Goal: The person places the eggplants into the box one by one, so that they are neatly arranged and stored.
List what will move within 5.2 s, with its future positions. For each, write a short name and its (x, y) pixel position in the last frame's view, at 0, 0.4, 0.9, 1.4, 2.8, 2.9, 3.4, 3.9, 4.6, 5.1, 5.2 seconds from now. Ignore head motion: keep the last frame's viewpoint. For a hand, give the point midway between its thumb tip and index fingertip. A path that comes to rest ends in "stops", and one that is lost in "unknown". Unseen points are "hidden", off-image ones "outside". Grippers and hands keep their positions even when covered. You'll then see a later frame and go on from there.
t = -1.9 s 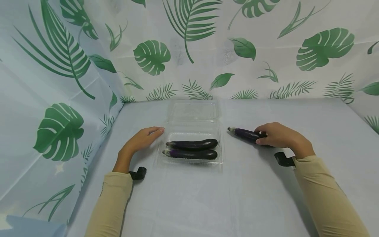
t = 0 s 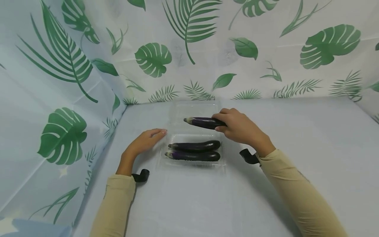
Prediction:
dark purple eggplant: (208, 123) (197, 129) (196, 138) (199, 136) (196, 137) stops
clear plastic clamshell box: (194, 132) (194, 132) (194, 132) (194, 132) (194, 132) (194, 132) (194, 132) (194, 132) (193, 130) (192, 126) (192, 125)
right hand: (220, 124) (209, 130) (208, 138) (211, 134) (207, 137) (208, 137) (213, 120) (230, 108) (226, 114) (225, 108) (226, 106)

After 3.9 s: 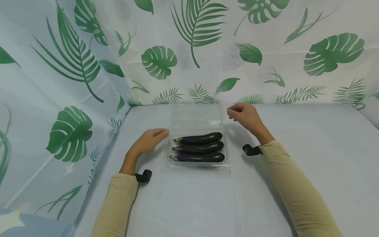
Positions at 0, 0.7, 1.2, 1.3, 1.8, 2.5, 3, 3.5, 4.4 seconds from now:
clear plastic clamshell box: (197, 132) (197, 132) (196, 127) (196, 127) (196, 126) (195, 129) (194, 134) (195, 142) (195, 140)
left hand: (174, 131) (176, 123) (174, 120) (173, 118) (169, 111) (163, 103) (160, 111) (162, 129) (169, 146)
right hand: (233, 112) (229, 117) (229, 111) (229, 109) (233, 100) (238, 94) (241, 107) (238, 133) (234, 153)

